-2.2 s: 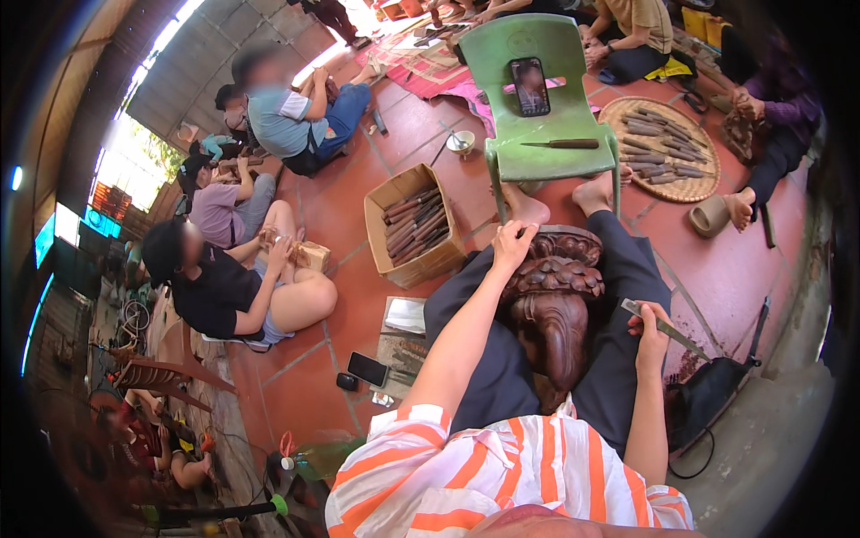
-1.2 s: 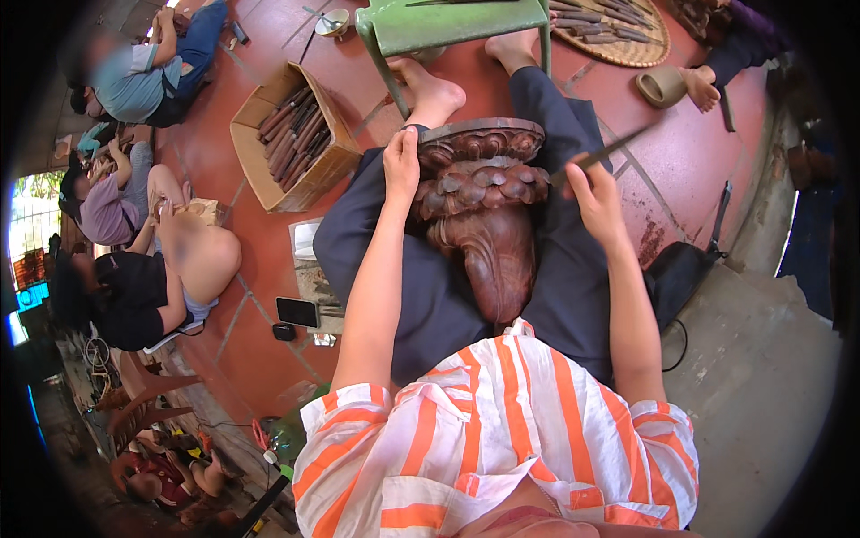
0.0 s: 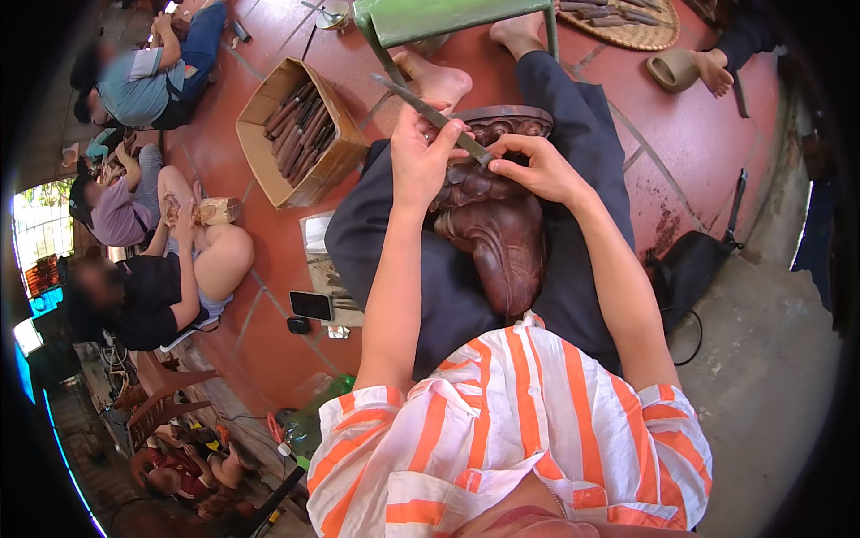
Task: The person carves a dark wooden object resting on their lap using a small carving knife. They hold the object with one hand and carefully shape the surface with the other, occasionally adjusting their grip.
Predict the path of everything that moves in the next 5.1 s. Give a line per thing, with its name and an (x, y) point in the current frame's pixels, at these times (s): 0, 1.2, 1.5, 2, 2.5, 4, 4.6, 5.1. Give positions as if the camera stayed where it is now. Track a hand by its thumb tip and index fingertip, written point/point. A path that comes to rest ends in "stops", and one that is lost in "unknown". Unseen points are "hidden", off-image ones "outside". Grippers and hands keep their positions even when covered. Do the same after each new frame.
flat metal carving blade: (437, 118) (441, 99) (430, 106) (435, 121) (424, 116) (420, 132) (412, 125) (418, 133)
left hand: (459, 120)/(445, 106) (457, 99)/(445, 88) (449, 106)/(435, 96) (454, 119)/(439, 109) (441, 112)/(426, 103) (436, 127)/(422, 118) stops
right hand: (492, 165)/(491, 158) (482, 148)/(494, 149) (481, 151)/(489, 148) (488, 165)/(492, 160) (480, 155)/(488, 152) (478, 164)/(483, 159) stops

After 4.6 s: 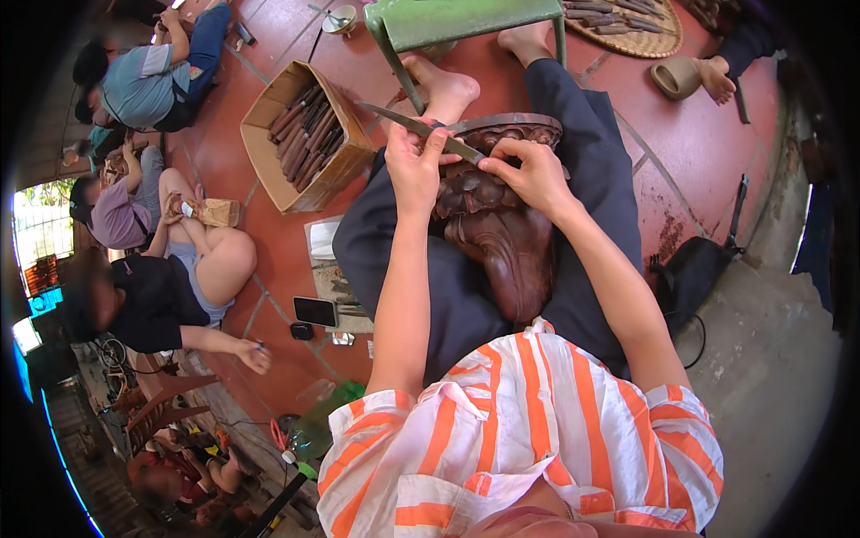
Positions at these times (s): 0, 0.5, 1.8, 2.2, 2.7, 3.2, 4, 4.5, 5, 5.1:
flat metal carving blade: (425, 130) (430, 138) (427, 124) (437, 102) (447, 119) (456, 117) (454, 111) stops
left hand: (443, 127)/(429, 121) (443, 131)/(430, 126) (442, 119)/(432, 114) (428, 90)/(422, 81) (446, 106)/(438, 96) (452, 101)/(448, 94) stops
right hand: (484, 165)/(496, 160) (484, 168)/(493, 163) (482, 160)/(496, 162) (502, 146)/(506, 145) (500, 168)/(508, 165) (498, 167)/(503, 162) stops

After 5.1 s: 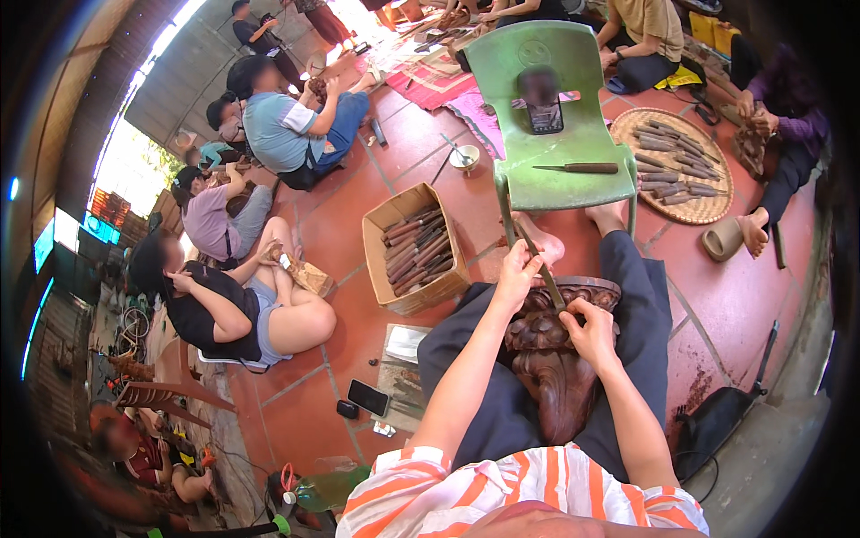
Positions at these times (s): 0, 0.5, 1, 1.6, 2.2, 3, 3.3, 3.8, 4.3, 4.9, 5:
flat metal carving blade: (540, 266) (546, 259) (547, 265) (543, 262) (545, 266) (542, 263) (544, 263) (549, 260) (560, 260) (574, 255) (575, 258)
left hand: (542, 255)/(539, 250) (550, 250)/(551, 243) (551, 253)/(548, 249) (544, 250)/(542, 244) (545, 254)/(542, 249) (542, 251)/(539, 246) (544, 250)/(542, 246) (553, 249)/(552, 243) (568, 260)/(568, 251) (576, 265)/(579, 256) (579, 271)/(581, 263)

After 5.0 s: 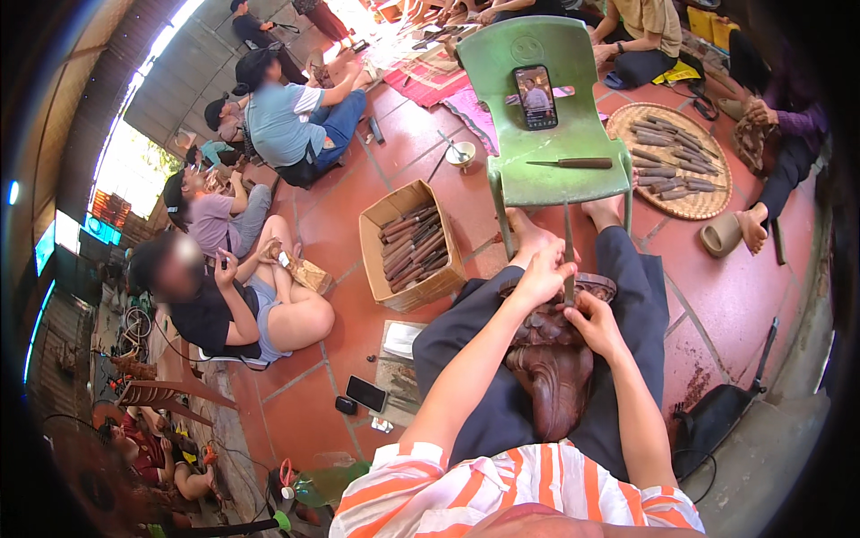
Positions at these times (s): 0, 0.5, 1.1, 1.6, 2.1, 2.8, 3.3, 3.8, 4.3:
flat metal carving blade: (568, 253) (580, 247) (587, 261) (592, 249) (595, 262) (596, 264) (594, 260) (598, 260) (588, 254)
left hand: (573, 266)/(575, 258) (582, 260)/(582, 250) (589, 262)/(588, 255) (591, 258)/(589, 252) (593, 267)/(593, 260) (594, 268)/(592, 260) (597, 263)/(595, 254) (595, 267)/(593, 259) (591, 261)/(589, 253)

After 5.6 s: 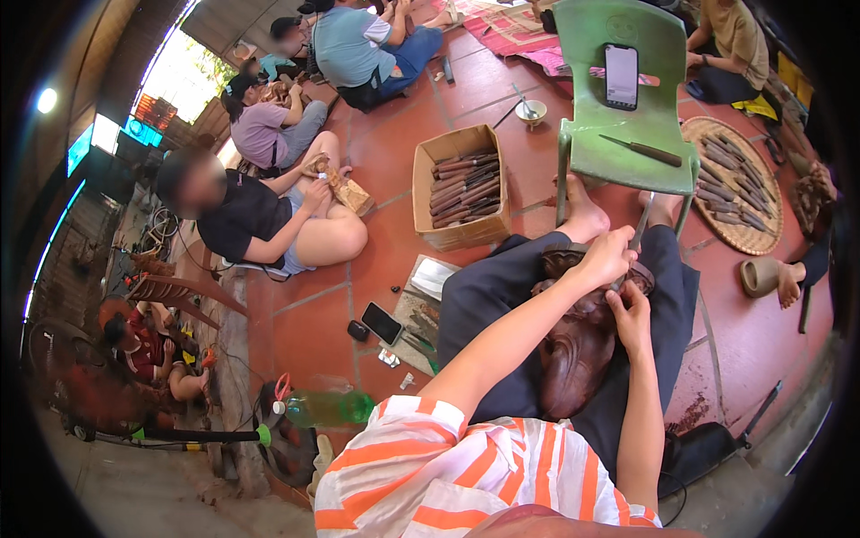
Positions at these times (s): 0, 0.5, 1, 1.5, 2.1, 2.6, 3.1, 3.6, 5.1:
flat metal carving blade: (634, 243) (635, 236) (637, 243) (630, 235) (632, 239) (627, 231) (632, 232) (624, 236) (595, 228)
left hand: (635, 252)/(635, 244) (635, 244)/(633, 236) (635, 248)/(631, 241) (632, 240)/(630, 234) (632, 247)/(630, 239) (630, 237)/(627, 233) (627, 237)/(628, 231) (624, 245)/(626, 239) (603, 236)/(601, 233)
right hand: (611, 291)/(621, 300) (611, 283)/(621, 293) (612, 287)/(622, 297) (614, 281)/(621, 290) (615, 287)/(623, 296) (612, 277)/(622, 287) (608, 277)/(614, 284) (604, 287)/(611, 293) (598, 282)/(607, 286)

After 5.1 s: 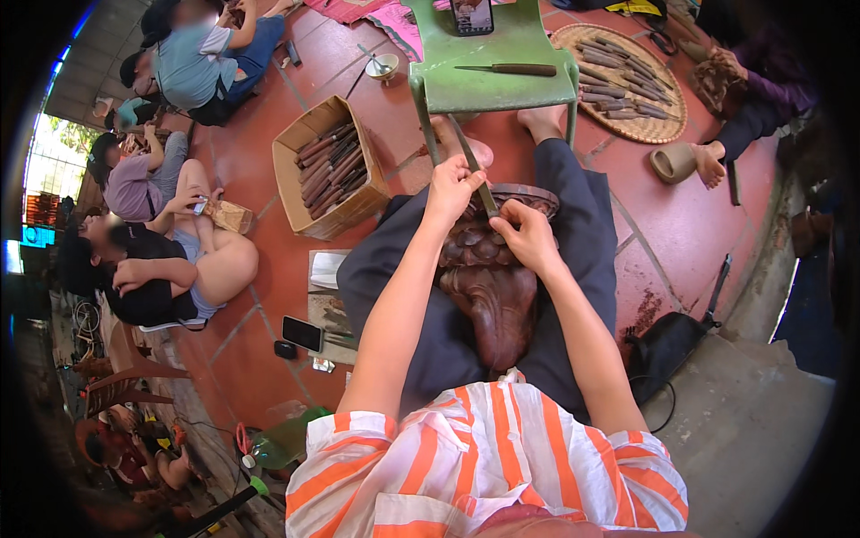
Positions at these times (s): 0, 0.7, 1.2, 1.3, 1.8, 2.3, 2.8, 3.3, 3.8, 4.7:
flat metal carving blade: (473, 167) (471, 173) (481, 169) (481, 170) (500, 158) (527, 160) (533, 169) (541, 188) stops
left hand: (484, 173)/(481, 170) (481, 174)/(477, 174) (490, 173)/(488, 170) (490, 175)/(489, 169) (507, 172)/(507, 164) (528, 172)/(529, 165) (537, 185)/(538, 176) (539, 198)/(541, 191) (540, 199)/(544, 193) (482, 177)/(469, 153)
right hand: (494, 221)/(505, 222) (493, 225)/(504, 226) (496, 223)/(509, 226) (497, 226)/(510, 229) (501, 219)/(514, 225) (512, 215)/(510, 217) (503, 222)/(507, 218) (503, 233)/(501, 226) (504, 233)/(504, 222) (513, 222)/(507, 215)

